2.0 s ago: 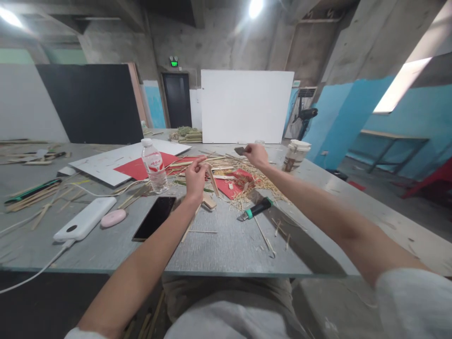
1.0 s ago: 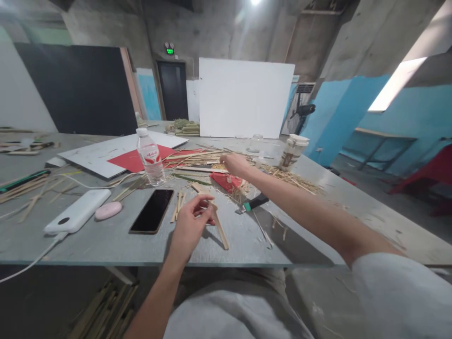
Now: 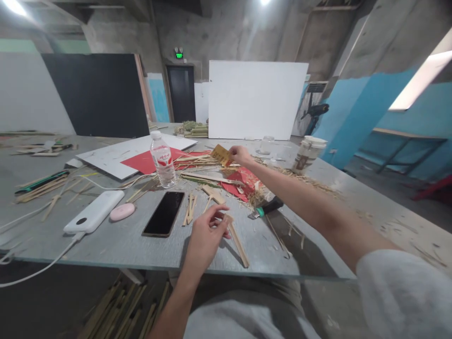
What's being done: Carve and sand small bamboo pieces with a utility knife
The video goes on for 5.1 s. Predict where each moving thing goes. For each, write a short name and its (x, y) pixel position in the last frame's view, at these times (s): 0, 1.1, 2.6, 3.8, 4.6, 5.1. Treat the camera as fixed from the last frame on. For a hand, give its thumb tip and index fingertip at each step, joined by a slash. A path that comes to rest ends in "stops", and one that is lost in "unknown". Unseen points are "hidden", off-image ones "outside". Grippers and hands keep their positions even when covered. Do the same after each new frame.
carved bamboo piece with wide head: (237, 241) (233, 198) hidden hidden hidden (269, 241)
dark sandpaper sheet with yellow back: (221, 155) (243, 189) (248, 212) (252, 216) (252, 219) (281, 175)
left hand: (232, 217)/(231, 212) (241, 198)/(235, 195) (245, 203)/(246, 211) (244, 215)/(245, 199) (247, 218)/(244, 200) (266, 239)/(262, 214)
right hand: (225, 160)/(228, 156) (250, 203)/(241, 187) (246, 204)/(239, 200) (257, 218)/(245, 218) (254, 226)/(245, 226) (279, 171)/(277, 170)

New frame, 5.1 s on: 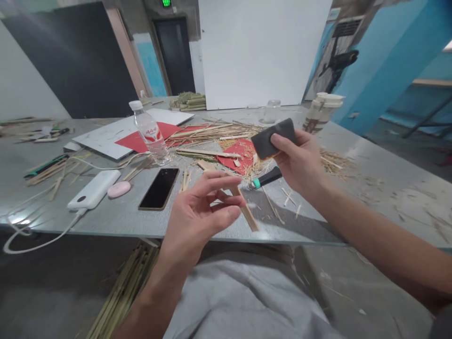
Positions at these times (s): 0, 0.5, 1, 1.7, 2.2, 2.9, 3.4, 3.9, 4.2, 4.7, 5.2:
carved bamboo piece with wide head: (246, 209) (234, 210) (236, 215) (236, 207) (233, 208) (231, 208) (232, 214) (233, 209) (235, 214) (218, 212) (224, 216)
dark sandpaper sheet with yellow back: (273, 138) (267, 201) (279, 192) (265, 181) (242, 207) (237, 212) (233, 202) (248, 187) (263, 194) (258, 211) (260, 213)
left hand: (243, 207)/(241, 182) (230, 189)/(233, 190) (232, 199)/(235, 195) (239, 243)/(243, 230) (237, 238)/(241, 228) (241, 239)/(236, 228) (230, 232)/(235, 231) (240, 241)/(235, 234) (228, 242)/(237, 246) (214, 214)/(207, 209) (222, 219)/(218, 223)
right hand: (270, 134)/(270, 133) (263, 192)/(262, 197) (277, 192)/(276, 187) (263, 183)/(255, 183) (247, 203)/(233, 206) (241, 211)/(234, 214) (240, 207)/(235, 205) (246, 189)/(240, 193) (266, 186)/(262, 192) (259, 208)/(258, 206) (263, 220)/(269, 231)

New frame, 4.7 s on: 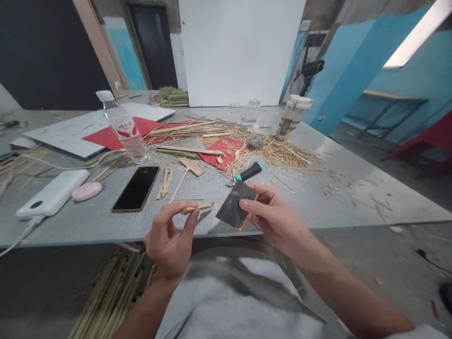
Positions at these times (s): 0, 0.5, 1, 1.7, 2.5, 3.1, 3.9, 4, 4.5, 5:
carved bamboo piece with wide head: (198, 208) (204, 212) (204, 202) (216, 212) (224, 208) (218, 199) (214, 207) (213, 208) (215, 207) (219, 206)
dark sandpaper sheet with yellow back: (236, 204) (239, 207) (250, 199) (250, 195) (256, 193) (238, 191) (223, 199) (220, 205) (224, 203) (230, 196)
left hand: (195, 211)/(186, 206) (202, 215)/(197, 219) (199, 191)/(181, 183) (219, 200)/(218, 195) (219, 215)/(220, 208) (210, 210)/(212, 212) (211, 208)/(211, 219) (211, 208)/(211, 219) (213, 209)/(212, 219) (214, 210)/(212, 223)
right hand: (237, 202)/(237, 200) (242, 214)/(247, 223) (250, 197)/(253, 200) (248, 195)/(255, 201) (246, 195)/(256, 194) (244, 194)/(238, 192) (224, 203)/(219, 201) (223, 205)/(217, 201) (233, 206)/(220, 198) (240, 205)/(225, 195)

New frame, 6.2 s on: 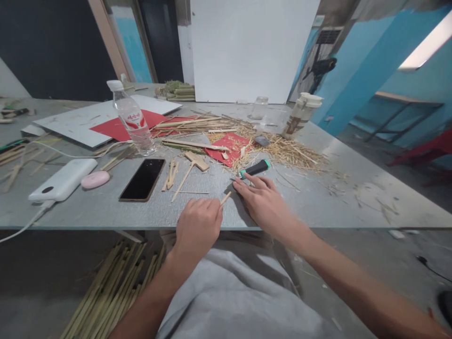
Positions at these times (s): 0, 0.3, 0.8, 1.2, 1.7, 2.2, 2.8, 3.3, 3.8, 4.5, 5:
dark sandpaper sheet with yellow back: (234, 189) (230, 201) (232, 191) (227, 200) (226, 201) (226, 201) (230, 197) (238, 184) (238, 186) (231, 198) (232, 197)
right hand: (247, 194)/(234, 185) (241, 203)/(226, 193) (241, 198)/(228, 189) (240, 199)/(227, 190) (240, 200)/(226, 190) (241, 200)/(227, 189) (247, 204)/(224, 192) stops

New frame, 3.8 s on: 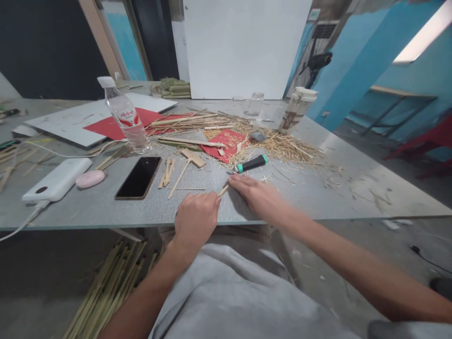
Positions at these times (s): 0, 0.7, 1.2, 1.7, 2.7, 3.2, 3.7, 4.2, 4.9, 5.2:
carved bamboo piece with wide head: (222, 191) (218, 197) (219, 195) (220, 192) (221, 191) (216, 200) (217, 198) (222, 188) (219, 192) (219, 192)
dark sandpaper sheet with yellow back: (233, 184) (227, 196) (228, 194) (232, 190) (234, 188) (223, 199) (225, 197) (237, 178) (230, 186) (230, 186)

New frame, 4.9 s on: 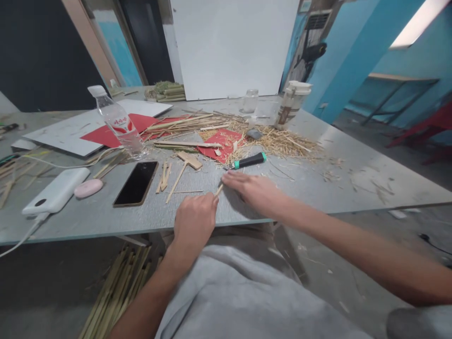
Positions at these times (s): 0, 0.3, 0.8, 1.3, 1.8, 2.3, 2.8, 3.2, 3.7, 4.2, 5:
carved bamboo piece with wide head: (218, 192) (218, 192) (216, 198) (214, 204) (222, 190) (202, 205) (206, 204) (227, 217) (231, 228) (242, 225) (226, 230)
dark sandpaper sheet with yellow back: (229, 186) (229, 186) (222, 196) (220, 201) (249, 165) (256, 194) (251, 198) (243, 209) (247, 218) (247, 219) (242, 215)
left hand: (214, 202)/(212, 210) (214, 202)/(212, 211) (213, 202)/(213, 212) (213, 202)/(212, 212) (212, 202)/(206, 220) (183, 222)/(183, 244) (188, 220)/(187, 242) (204, 225)/(201, 248) (214, 238)/(235, 229) (222, 257)/(234, 240) (234, 260)/(242, 207)
right hand: (238, 194)/(218, 187) (240, 192)/(219, 185) (237, 193)/(217, 187) (232, 194)/(215, 189) (254, 169)/(241, 159) (260, 186)/(259, 179) (249, 196)/(245, 187) (247, 204)/(242, 214) (256, 217)/(244, 224) (255, 218)/(245, 223) (245, 208)/(239, 218)

